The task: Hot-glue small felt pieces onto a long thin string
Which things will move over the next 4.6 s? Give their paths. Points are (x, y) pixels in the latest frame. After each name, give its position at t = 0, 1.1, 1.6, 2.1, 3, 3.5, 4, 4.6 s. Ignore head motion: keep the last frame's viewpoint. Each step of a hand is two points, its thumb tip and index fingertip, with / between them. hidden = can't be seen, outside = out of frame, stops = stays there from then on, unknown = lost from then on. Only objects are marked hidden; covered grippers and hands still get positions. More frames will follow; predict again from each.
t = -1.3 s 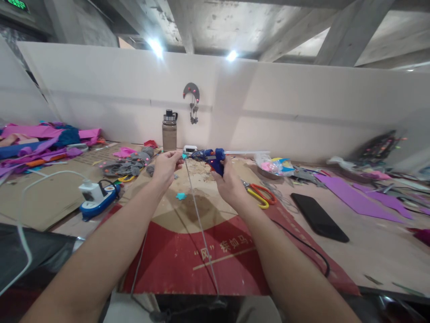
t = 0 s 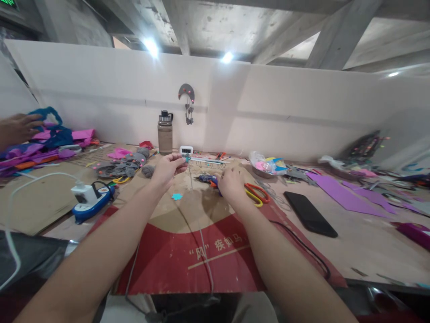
small teal felt piece: (187, 159) (201, 167) (205, 170) (205, 170) (206, 171) (206, 172) (203, 172) (201, 170)
long thin grey string: (202, 236) (217, 240) stops
left hand: (188, 159)/(184, 158) (202, 168)/(198, 167) (207, 172)/(205, 168) (208, 174)/(207, 174) (208, 174)/(208, 174) (208, 173)/(206, 175) (206, 172)/(203, 174) (204, 170)/(200, 171)
right hand: (214, 174)/(219, 175) (212, 166)/(208, 176) (210, 166)/(209, 180) (210, 165)/(209, 179) (211, 164)/(210, 177) (210, 165)/(208, 179) (208, 168)/(203, 178) (205, 170)/(203, 177)

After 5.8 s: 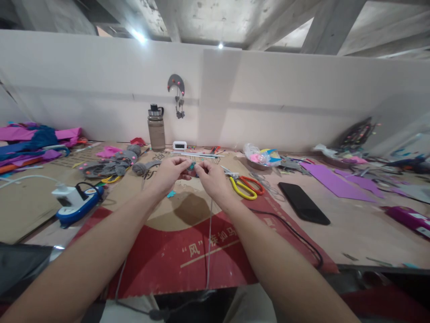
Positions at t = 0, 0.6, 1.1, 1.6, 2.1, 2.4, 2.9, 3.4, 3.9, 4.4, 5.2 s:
left hand: (194, 161)/(193, 165) (194, 161)/(195, 164) (187, 156)/(192, 161) (180, 158)/(175, 168) (195, 164)/(196, 163) (195, 166)/(195, 163) (194, 163)/(194, 162) (197, 164)/(197, 161) (196, 164)/(199, 163) (195, 166)/(198, 165) (194, 161)/(195, 162)
right hand: (196, 166)/(195, 173) (199, 164)/(200, 168) (201, 164)/(200, 167) (202, 164)/(202, 168) (199, 166)/(199, 168) (199, 166)/(199, 168) (198, 167)/(202, 158) (200, 162)/(198, 166) (200, 162)/(197, 169) stops

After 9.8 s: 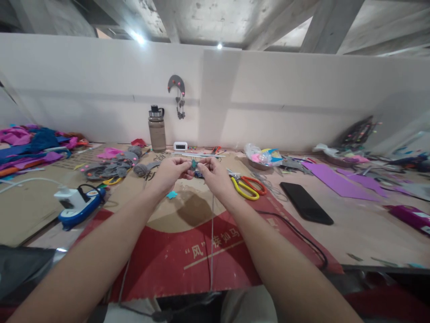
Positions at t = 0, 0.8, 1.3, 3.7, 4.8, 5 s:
blue hot glue gun: (198, 174) (198, 174) (208, 177) (201, 150) (209, 175) (202, 174)
small teal felt piece: (193, 165) (165, 143) (165, 143) (176, 151) (182, 153) (190, 157)
long thin grey string: (212, 237) (219, 247) (213, 244) stops
left hand: (195, 163)/(193, 165) (162, 144)/(162, 145) (162, 143)/(162, 144) (176, 150)/(174, 153) (182, 155)/(180, 155) (188, 158)/(189, 158)
right hand: (199, 164)/(199, 165) (211, 157)/(212, 161) (212, 175)/(217, 181) (201, 166)/(200, 156) (213, 171)/(218, 172) (199, 164)/(206, 158)

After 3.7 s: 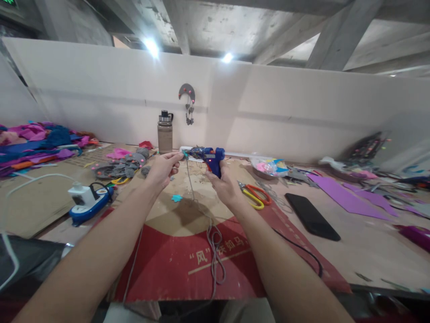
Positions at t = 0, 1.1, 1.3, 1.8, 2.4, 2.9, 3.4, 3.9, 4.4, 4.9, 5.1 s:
blue hot glue gun: (211, 156) (216, 181) (210, 179) stops
small teal felt piece: (185, 155) (191, 158) (198, 162) (203, 167) (205, 169) (207, 170) (203, 172) (202, 173) (205, 173) (203, 174) (202, 175)
left hand: (186, 155)/(183, 157) (191, 159)/(189, 159) (197, 163)/(197, 163) (203, 167)/(203, 168) (205, 170)/(205, 171) (203, 170)/(205, 169) (203, 171)/(203, 168) (202, 172)/(203, 165) (202, 165)/(204, 168) (204, 172)/(203, 171) (202, 172)/(201, 172)
right hand: (209, 171)/(209, 162) (219, 177)/(224, 178) (207, 169)/(214, 164) (208, 169)/(209, 171) (210, 168)/(212, 171) (211, 168)/(210, 171) (206, 171)/(205, 175) (205, 171)/(205, 176) (208, 170)/(207, 175) (205, 172)/(206, 176) (205, 172)/(205, 176)

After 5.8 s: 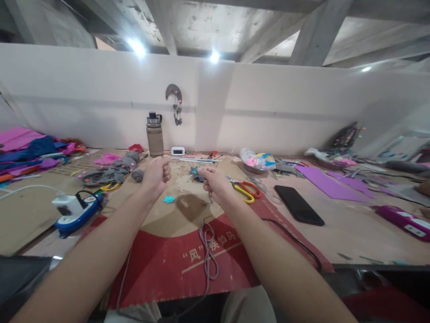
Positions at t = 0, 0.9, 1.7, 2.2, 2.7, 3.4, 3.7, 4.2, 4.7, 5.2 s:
left hand: (174, 158)/(161, 164) (175, 170)/(174, 163) (192, 172)/(192, 173) (192, 173)/(190, 174) (192, 171)/(192, 172) (191, 173)/(190, 172) (191, 172)/(189, 170) stops

